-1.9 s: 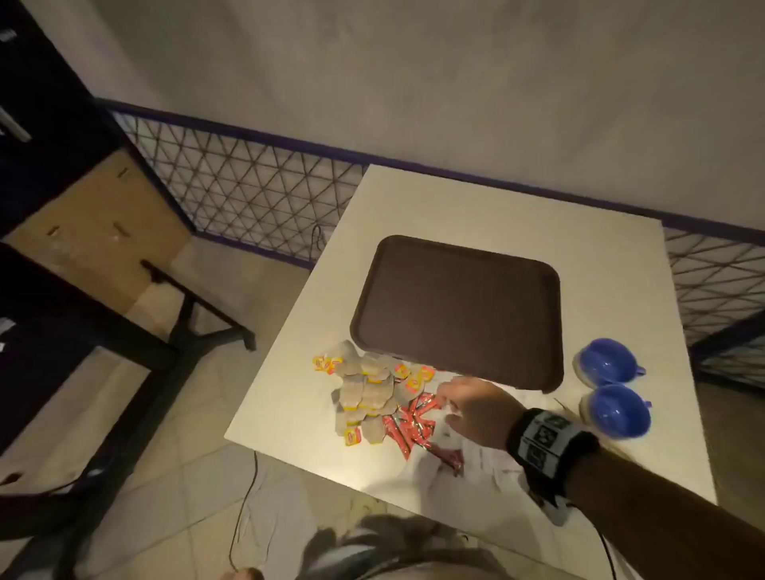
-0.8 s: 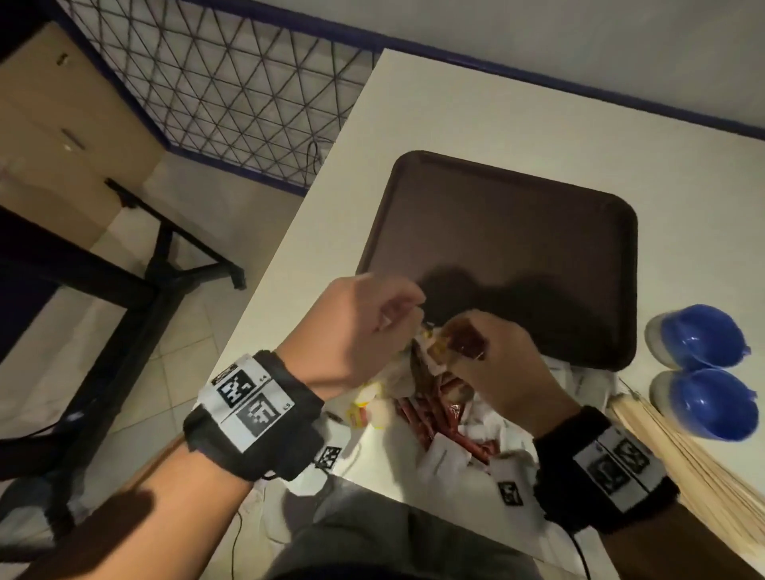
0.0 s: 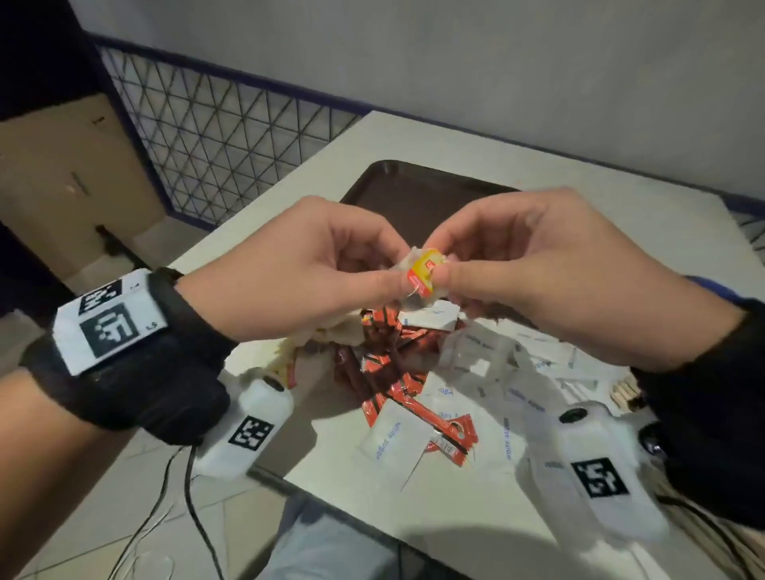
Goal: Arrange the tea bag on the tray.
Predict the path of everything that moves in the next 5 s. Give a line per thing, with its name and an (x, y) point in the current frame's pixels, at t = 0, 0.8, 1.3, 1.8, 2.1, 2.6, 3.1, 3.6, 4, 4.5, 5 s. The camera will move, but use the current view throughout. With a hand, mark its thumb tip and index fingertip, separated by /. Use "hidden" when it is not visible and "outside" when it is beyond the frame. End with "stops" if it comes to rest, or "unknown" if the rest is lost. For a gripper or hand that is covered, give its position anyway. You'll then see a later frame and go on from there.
tea bag with yellow tag: (422, 275) (436, 137) (397, 132) (397, 168) (396, 165) stops
tea bag with yellow tag: hidden hidden hidden hidden hidden hidden (402, 297) (398, 309) (406, 270) (365, 146) (352, 137)
left hand: (425, 284)/(414, 280) (426, 156)/(424, 156) (359, 154)/(358, 158) (355, 204)/(339, 209) (360, 198)/(348, 203) (360, 202)/(349, 206) (358, 142)/(346, 151) (407, 145)/(407, 158) (384, 136)/(393, 137) (371, 140)/(381, 152) (358, 124)/(379, 143)
right hand: (430, 278)/(429, 267) (452, 115)/(462, 101) (405, 122)/(400, 118) (405, 158)/(402, 157) (409, 160)/(399, 155) (405, 159)/(401, 152) (379, 263)/(381, 251) (424, 303)/(390, 303) (410, 274)/(423, 263) (378, 142)/(385, 133) (375, 120)/(381, 126)

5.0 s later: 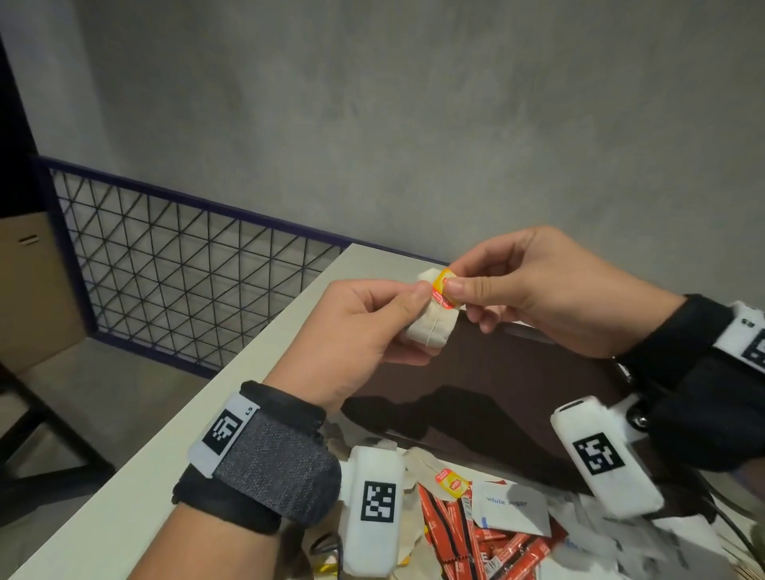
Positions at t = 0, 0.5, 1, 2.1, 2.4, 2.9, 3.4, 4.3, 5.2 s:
tea bag with yellow tag: (434, 311) (436, 323) (417, 304) (396, 301) (396, 301) (396, 301) (396, 301) (396, 301) hidden
tea bag with yellow tag: (434, 472) (434, 472) (434, 472) (434, 472) (439, 479) (440, 433) (482, 334) (475, 341) (389, 310)
left hand: (423, 291)/(443, 309) (427, 291)/(445, 323) (332, 258)/(352, 284) (353, 277)/(363, 294) (340, 268)/(352, 286) (355, 257)/(373, 271) (479, 364)/(480, 329) (452, 331)/(463, 333) (340, 271)/(343, 271)
right hand: (448, 289)/(443, 291) (452, 294)/(441, 299) (424, 289)/(422, 289) (409, 397)/(402, 385) (439, 526)/(452, 487) (455, 418)/(434, 409) (500, 339)/(480, 325) (484, 323)/(483, 333) (401, 296)/(409, 298)

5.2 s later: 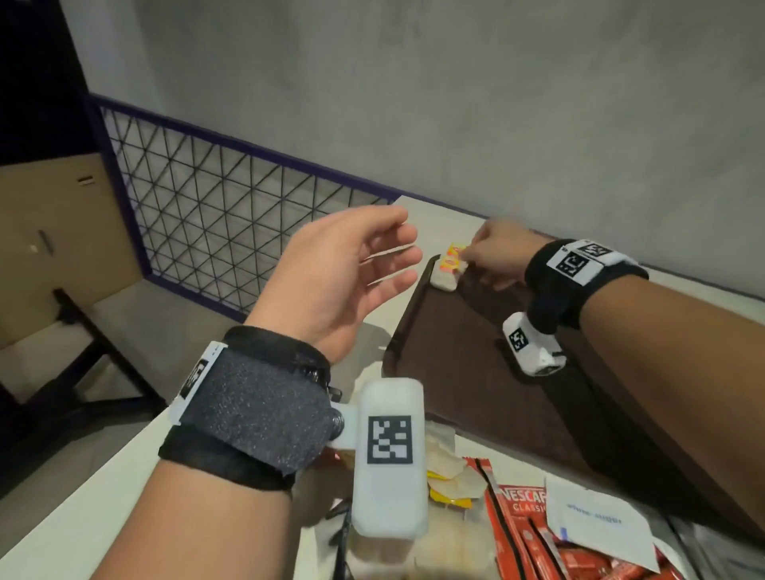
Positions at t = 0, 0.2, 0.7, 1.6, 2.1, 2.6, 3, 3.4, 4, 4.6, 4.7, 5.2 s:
bunch of tea bags: (448, 478) (448, 478) (424, 517) (649, 391) (587, 331) (574, 318) (526, 300) (526, 301) (527, 302) (546, 303) (557, 307) (556, 315)
tea bag with yellow tag: hidden hidden hidden hidden hidden hidden (685, 366) (669, 375) (720, 440) (751, 375) (726, 374) (711, 399)
left hand: (405, 215)/(408, 216) (397, 208)/(401, 212) (384, 204)/(389, 208) outside outside/(762, 372) (733, 320)/(713, 349) (662, 338)/(609, 322) (658, 327)/(616, 318) (652, 297)/(606, 301) (661, 276)/(638, 306) (682, 309)/(657, 319) (695, 354)/(664, 338)
right hand: (462, 256)/(470, 260) (442, 277)/(449, 270) (450, 535)/(434, 521) (755, 410)/(734, 294) (709, 361)/(703, 347) (691, 403)/(685, 330) (752, 386)/(697, 312) (712, 380)/(683, 342) (744, 421)/(690, 393) outside/(745, 351) outside/(724, 351) (742, 362)/(709, 344)

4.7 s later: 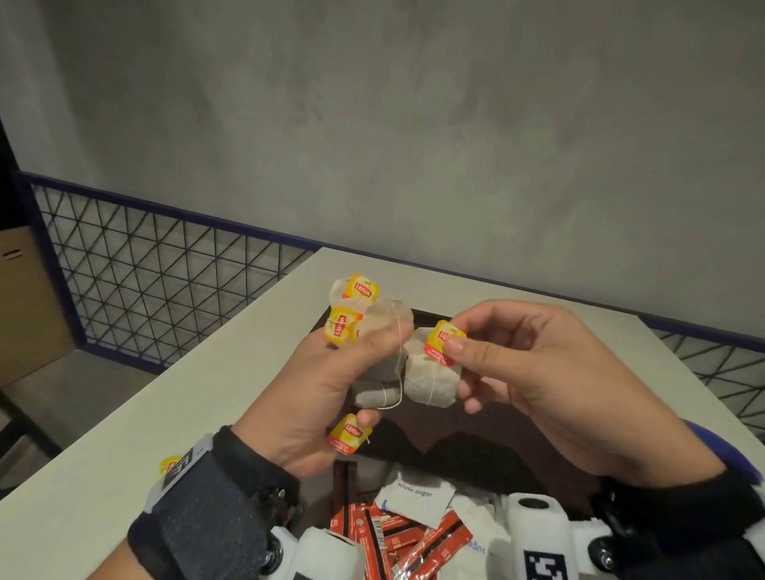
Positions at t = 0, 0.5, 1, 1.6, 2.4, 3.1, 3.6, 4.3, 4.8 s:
bunch of tea bags: (368, 332) (370, 339) (372, 340) (368, 338) (240, 295) (231, 297) (278, 302) (384, 342) (381, 335)
tea bag with yellow tag: (433, 366) (432, 384) (427, 388) (426, 384) (337, 318) (341, 316) hidden hidden hidden
tea bag with yellow tag: hidden hidden hidden hidden hidden hidden hidden (517, 291) (459, 353)
left hand: (402, 325)/(409, 334) (421, 355)/(415, 347) (419, 355)/(415, 347) (415, 369)/(401, 348) (265, 282)/(281, 295) (253, 282)/(268, 293) (280, 291)/(312, 295) (439, 326)/(430, 333) (448, 341)/(445, 328)
right hand: (450, 352)/(440, 351) (444, 356)/(422, 347) (433, 361)/(430, 362) (429, 361)/(425, 361) (343, 321)/(344, 315) (344, 326)/(350, 321) (347, 261)/(351, 267) (533, 267)/(523, 275) (445, 325)/(444, 333)

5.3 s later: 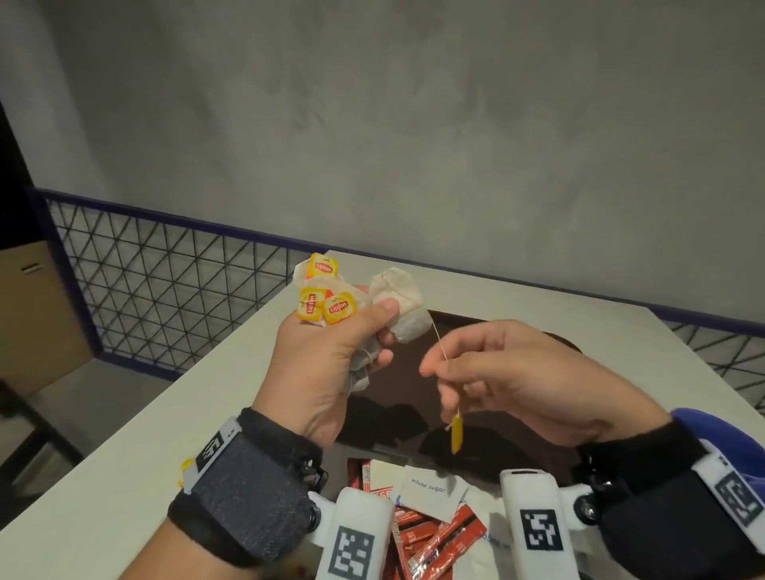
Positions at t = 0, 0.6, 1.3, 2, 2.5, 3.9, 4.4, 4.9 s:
bunch of tea bags: (332, 309) (316, 314) (368, 328) (379, 338) (382, 340) (379, 333) (378, 335) (370, 329)
tea bag with yellow tag: (400, 304) (377, 298) (427, 362) (438, 387) (442, 398) (448, 352) stops
left hand: (393, 301)/(378, 289) (366, 288)/(358, 293) (431, 342)/(417, 329) (441, 370)/(430, 357) (449, 369)/(437, 362) (445, 353)/(429, 332) (443, 353)/(424, 338) (428, 342)/(412, 332)
right hand: (439, 369)/(423, 375) (427, 392)/(408, 373) (452, 322)/(441, 330) (467, 331)/(433, 318) (466, 348)/(436, 330) (449, 332)/(450, 305) (440, 332)/(455, 284) (443, 332)/(453, 278)

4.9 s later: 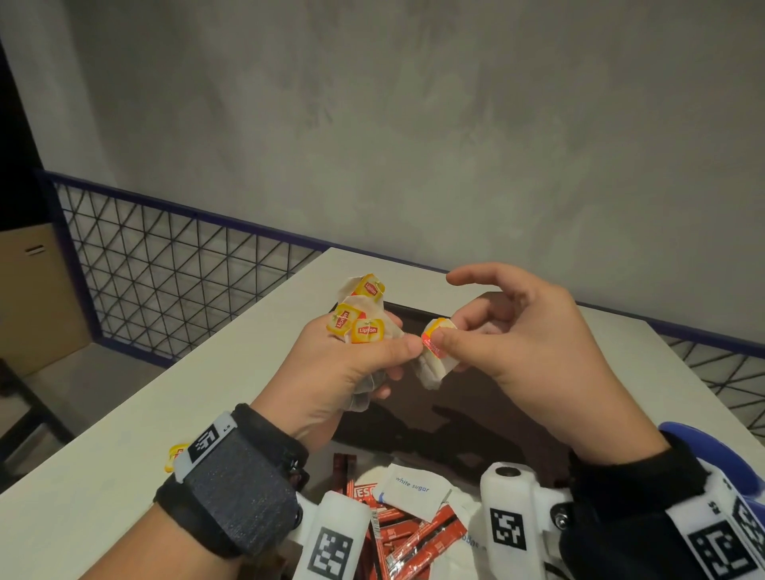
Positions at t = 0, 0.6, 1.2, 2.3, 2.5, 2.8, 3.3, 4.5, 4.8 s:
bunch of tea bags: (362, 325) (363, 327) (222, 292) (280, 317) (281, 320) (272, 314) (261, 322) (248, 312) (265, 304)
tea bag with yellow tag: (435, 353) (427, 354) (346, 346) hidden hidden hidden hidden hidden hidden
tea bag with yellow tag: hidden hidden hidden (296, 325) (303, 331) (308, 329) (311, 309) (339, 318) (341, 306)
left hand: (419, 341)/(404, 331) (418, 344)/(406, 329) (262, 273)/(257, 283) (292, 316)/(310, 305) (305, 317)/(320, 308) (297, 296)/(321, 308) (281, 302)/(296, 308) (247, 280)/(274, 285) (269, 284)/(290, 288)
right hand: (434, 332)/(447, 279) (429, 324)/(434, 310) (349, 331)/(356, 334) (320, 274)/(329, 279) (297, 302)/(308, 297) (312, 316)/(321, 307) (317, 304)/(330, 299) (322, 349)/(341, 315) (326, 335)/(340, 323)

